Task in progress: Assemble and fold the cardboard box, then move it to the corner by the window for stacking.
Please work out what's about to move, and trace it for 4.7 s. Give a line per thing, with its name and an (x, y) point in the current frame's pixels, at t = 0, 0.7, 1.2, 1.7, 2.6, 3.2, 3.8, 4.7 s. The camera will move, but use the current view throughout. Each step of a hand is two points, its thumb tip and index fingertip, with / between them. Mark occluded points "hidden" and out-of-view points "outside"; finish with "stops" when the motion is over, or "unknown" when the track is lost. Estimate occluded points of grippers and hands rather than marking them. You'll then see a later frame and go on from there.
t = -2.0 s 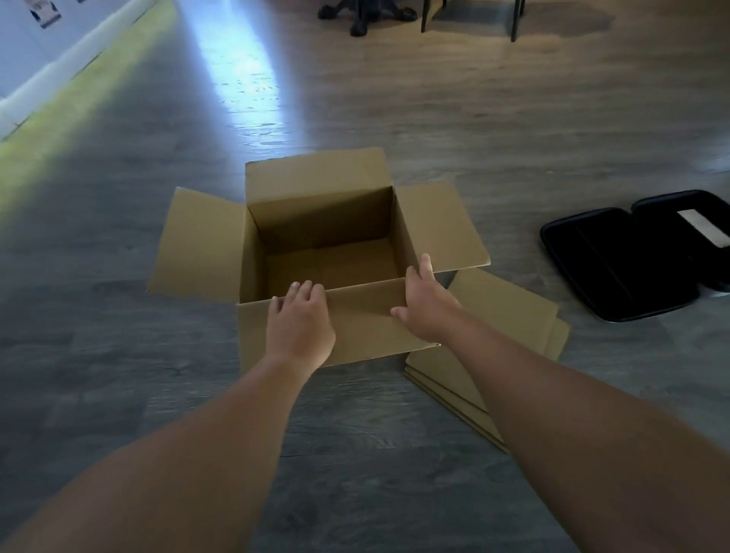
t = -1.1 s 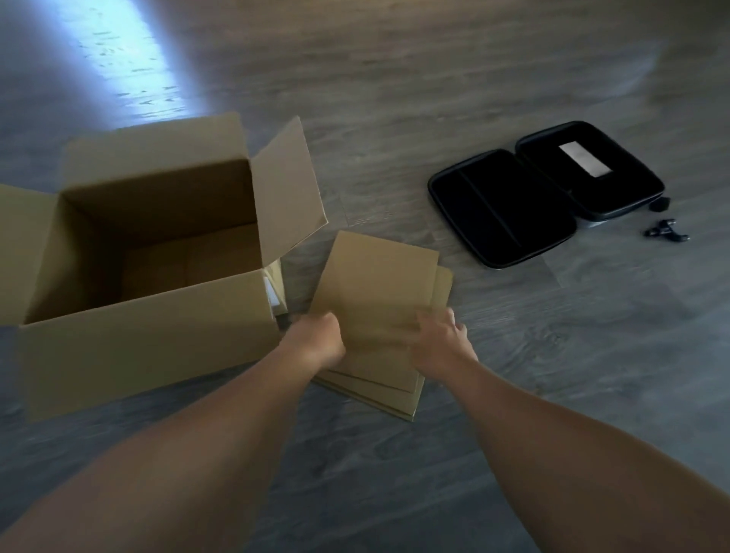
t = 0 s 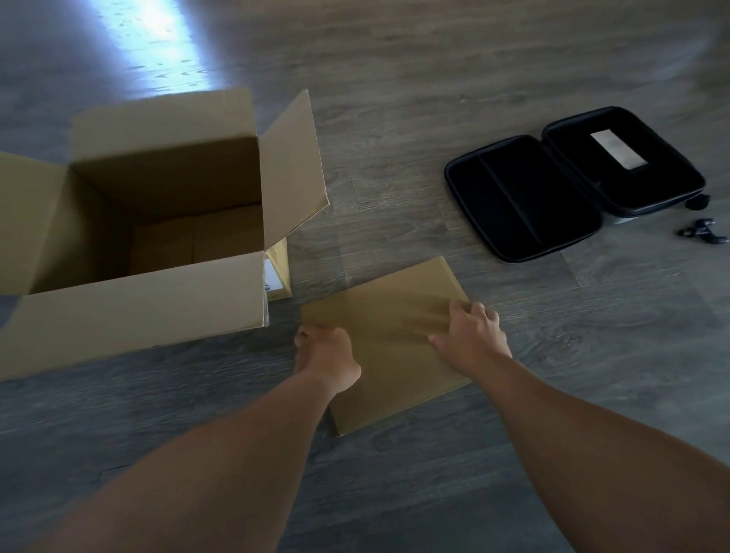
stack of cardboard sheets: (394, 342) (459, 278) (415, 137) (104, 181) (116, 224) (186, 242) stops
flat cardboard sheet: (389, 360) (389, 360) (389, 360) (389, 360) (389, 360) (389, 360) (406, 344) (440, 281)
left hand: (337, 362)/(334, 359) (384, 275)/(387, 272) (316, 135)/(314, 135) (35, 197)/(32, 197) (86, 251)/(73, 226) (203, 204)/(188, 208) (342, 336)/(341, 346) (383, 294)/(372, 292)
right hand: (430, 334)/(454, 307) (519, 283)/(543, 270) (497, 155)/(523, 140) (222, 195)/(252, 195) (203, 251)/(234, 229) (315, 198)/(336, 195) (468, 345)/(473, 332) (498, 310)/(517, 291)

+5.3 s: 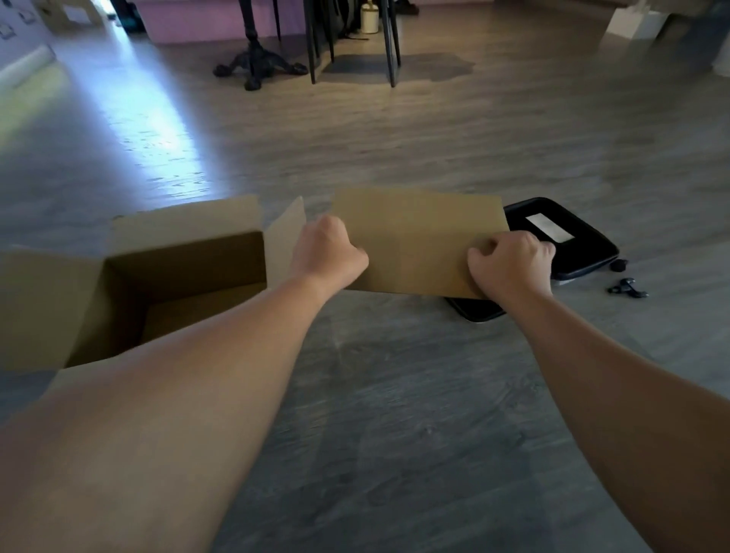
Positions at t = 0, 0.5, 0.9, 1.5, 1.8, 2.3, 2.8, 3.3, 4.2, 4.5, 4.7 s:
brown cardboard box: (177, 302) (177, 302) (177, 302) (177, 302) (177, 302) (151, 302) (179, 303) (169, 289) (191, 324) (200, 322) (204, 320)
flat cardboard sheet: (416, 243) (191, 258) (165, 287) (163, 308) (163, 308) (163, 308) (163, 308) hidden hidden hidden hidden
left hand: (341, 253)/(335, 258) (114, 289)/(110, 292) (89, 319)/(88, 323) (57, 332)/(60, 334) (26, 319)/outside (51, 258)/(54, 258) (66, 341)/(94, 337) (40, 349)/(57, 355) (104, 327)/(103, 325) (108, 326)/(105, 332) (113, 320)/(110, 322)
right hand: (471, 246)/(485, 260) (253, 258)/(277, 263) (220, 286)/(241, 288) (232, 305)/(248, 298) (283, 276)/(299, 272) (190, 245)/(203, 243) (268, 314)/(255, 281) (245, 290)/(253, 292) (261, 294)/(268, 296) (260, 270)/(278, 264) (264, 270)/(278, 255)

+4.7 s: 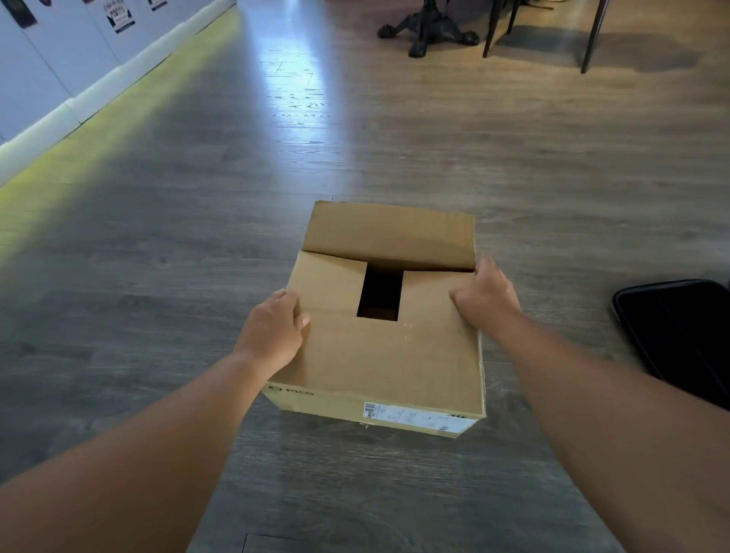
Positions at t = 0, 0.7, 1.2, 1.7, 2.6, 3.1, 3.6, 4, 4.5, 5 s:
brown cardboard box: (380, 328) (382, 326) (381, 337) (376, 331) (382, 89) outside outside outside outside outside
left hand: (301, 308)/(296, 307) (306, 308)/(299, 315) (308, 311)/(288, 263) (308, 309)/(301, 285) outside unknown
right hand: (453, 289)/(471, 275) (460, 296)/(480, 263) (454, 342)/(467, 299) (432, 326)/(453, 299) outside unknown

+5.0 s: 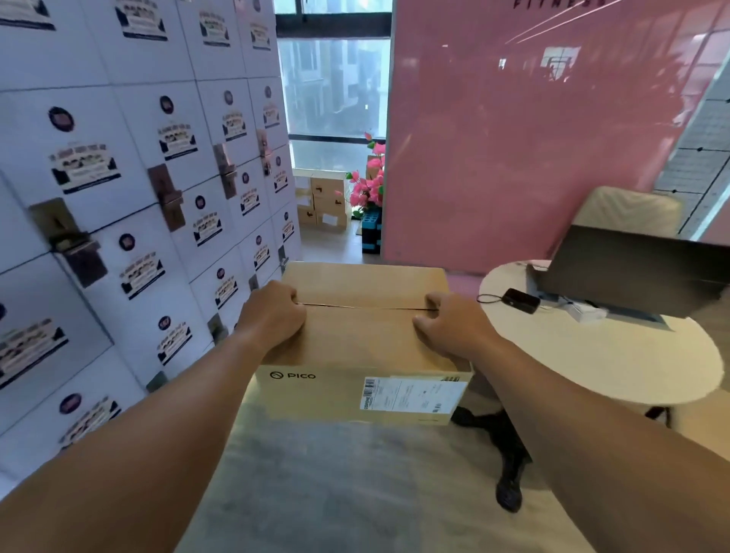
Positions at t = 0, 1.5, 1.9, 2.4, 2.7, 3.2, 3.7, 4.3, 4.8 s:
brown cardboard box: (363, 340) (339, 154) (337, 143) (325, 133) (321, 133) (312, 130) (301, 141) (299, 150) (297, 149)
left hand: (292, 309)/(287, 317) (317, 150)/(317, 152) (317, 140)/(317, 141) (308, 134)/(308, 135) (303, 131)/(304, 132) (298, 130)/(299, 130) (288, 142)/(289, 142) (285, 152)/(286, 154) (307, 144)/(306, 147)
right hand: (414, 315)/(423, 314) (355, 153)/(359, 154) (351, 141)/(353, 142) (339, 135)/(341, 136) (334, 133)/(334, 135) (325, 134)/(325, 135) (313, 147)/(314, 147) (310, 155)/(311, 155) (322, 148)/(326, 151)

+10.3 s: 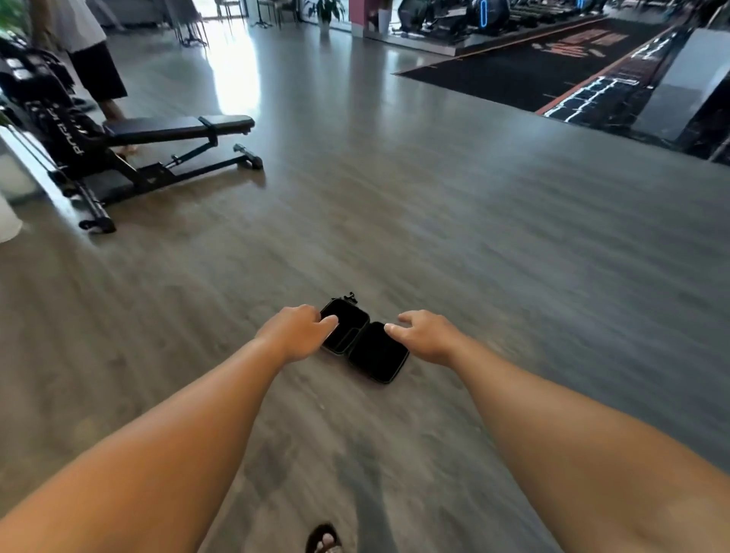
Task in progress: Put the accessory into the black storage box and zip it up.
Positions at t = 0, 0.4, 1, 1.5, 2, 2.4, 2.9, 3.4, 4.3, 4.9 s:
black zippered storage case: (363, 341) (363, 341) (363, 341) (363, 341) (358, 346) (378, 350) (381, 353) stops
black cone-shaped attachment: hidden hidden (336, 299) (336, 299) (336, 299) (336, 299) (339, 294) (337, 284) (337, 302) (341, 300)
left hand: (331, 311)/(309, 333) (324, 248)/(310, 263) (329, 263)/(322, 267) (329, 296)/(322, 302) (333, 307)/(328, 311) (341, 312)/(338, 313) (336, 299)/(337, 300) (336, 291)/(337, 290) (333, 301)/(332, 301) (339, 299)/(338, 299)
right hand: (384, 320)/(398, 323) (359, 254)/(372, 256) (355, 270)/(364, 270) (351, 305)/(359, 306) (355, 311)/(357, 315) (370, 312)/(371, 318) (364, 315)/(368, 315) (363, 314)/(366, 316) (346, 300)/(343, 302) (352, 300)/(349, 297)

